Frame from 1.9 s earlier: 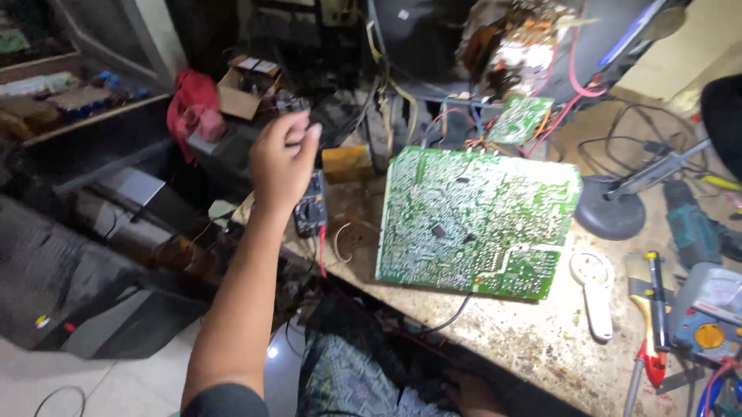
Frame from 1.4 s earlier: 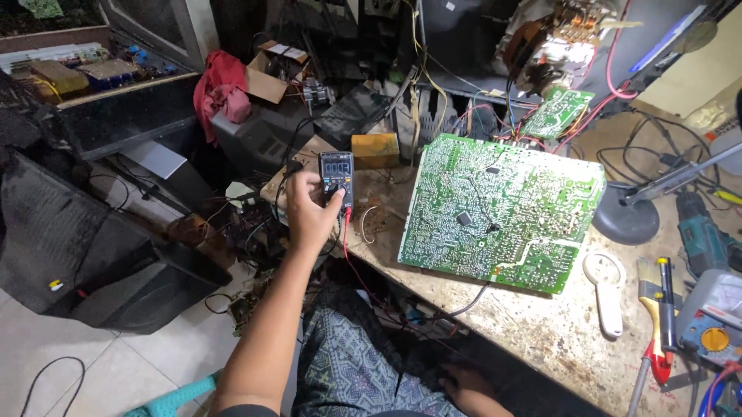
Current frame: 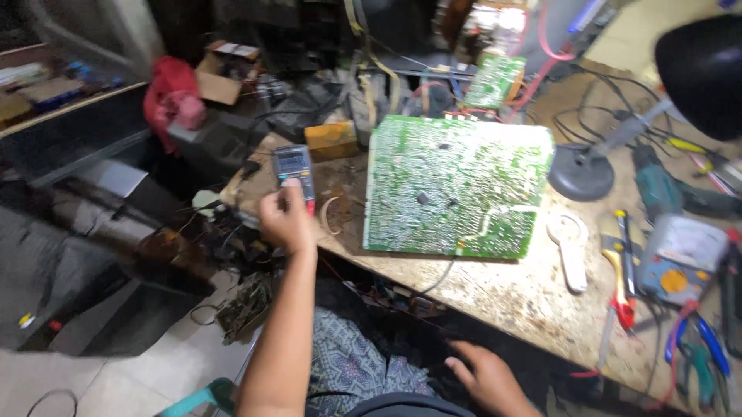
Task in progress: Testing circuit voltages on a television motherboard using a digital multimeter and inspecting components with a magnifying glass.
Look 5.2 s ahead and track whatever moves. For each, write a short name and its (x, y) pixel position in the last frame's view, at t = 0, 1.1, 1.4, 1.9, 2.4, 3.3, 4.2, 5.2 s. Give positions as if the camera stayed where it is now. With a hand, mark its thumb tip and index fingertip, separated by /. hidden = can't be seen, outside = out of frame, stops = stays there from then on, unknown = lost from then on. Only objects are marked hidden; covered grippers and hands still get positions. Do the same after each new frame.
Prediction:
red and white test probe with red lead: hidden (625, 280) (619, 215) (604, 214) (606, 215) (578, 216) (569, 212) (553, 210)
black two-pin power plug with cord: (249, 170) (222, 252) (236, 252) (265, 262) (268, 259) (270, 260) (268, 260) hidden
left hand: (288, 184)/(286, 195) (217, 260)/(223, 259) (235, 263)/(231, 261) (260, 271)/(255, 266) (270, 260)/(265, 254) (275, 257)/(268, 253) (275, 255)/(268, 252) (279, 147)/(291, 162)
right hand: (452, 362)/(451, 345) (597, 309)/(601, 285) (611, 214)/(604, 198) (603, 212)/(597, 203) (607, 213)/(598, 203) (568, 221)/(563, 207) (558, 215)/(558, 209) (548, 217)/(544, 204)

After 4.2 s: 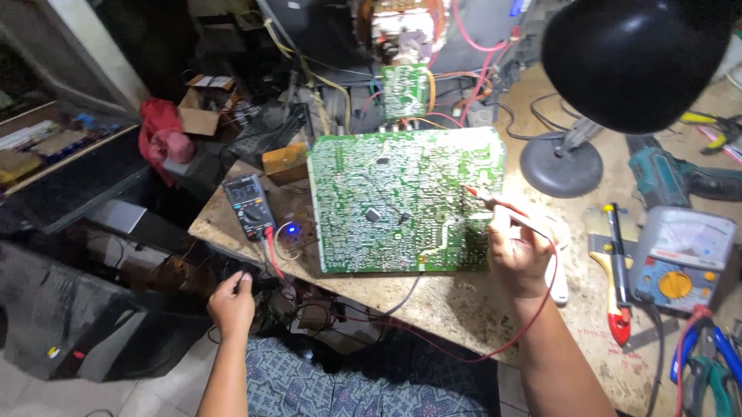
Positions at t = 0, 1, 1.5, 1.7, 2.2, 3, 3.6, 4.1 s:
black digital multimeter: (250, 206) (249, 206) (234, 209) stops
left hand: (247, 276)/(242, 273) (223, 174)/(245, 185) (194, 188)/(223, 192) (189, 196)/(220, 192) (194, 207)/(220, 196) (193, 218)/(210, 194) stops

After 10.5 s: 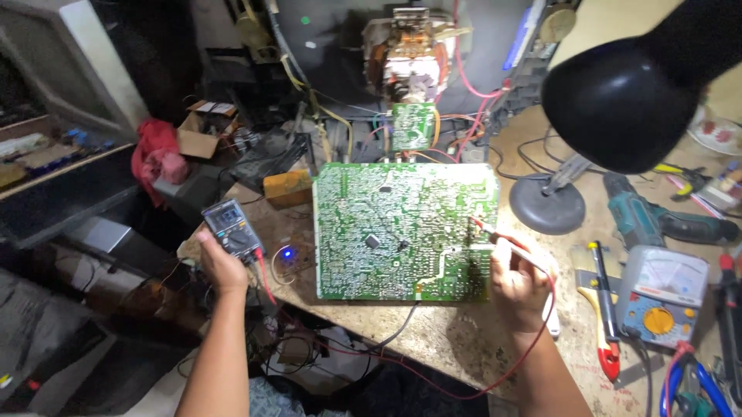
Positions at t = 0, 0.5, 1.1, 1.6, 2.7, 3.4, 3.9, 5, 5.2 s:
left hand: (200, 234)/(215, 220) (203, 234)/(216, 221) (200, 232)/(214, 218) (199, 232)/(213, 219) (227, 295)/(230, 298) (234, 300)/(235, 302) stops

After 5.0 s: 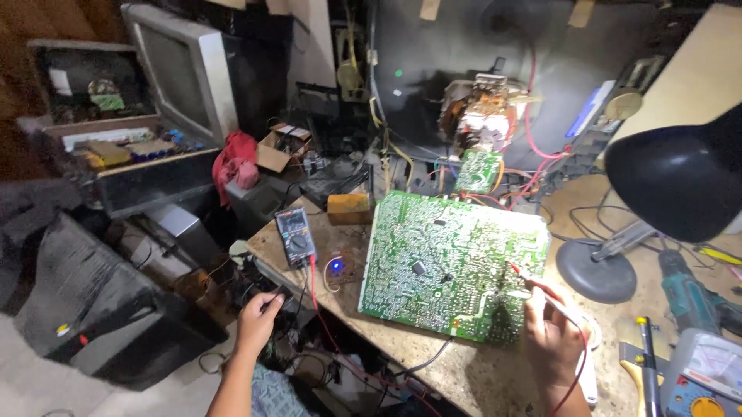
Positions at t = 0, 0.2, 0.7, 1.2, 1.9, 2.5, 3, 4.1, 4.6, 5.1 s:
right hand: (537, 298)/(529, 285) (536, 300)/(529, 286) (535, 300)/(529, 285) (538, 295)/(534, 283) (539, 296)/(534, 282) (539, 293)/(533, 282) (532, 294)/(530, 282) (526, 290)/(529, 287) (521, 284)/(524, 276) (524, 290)/(525, 282)

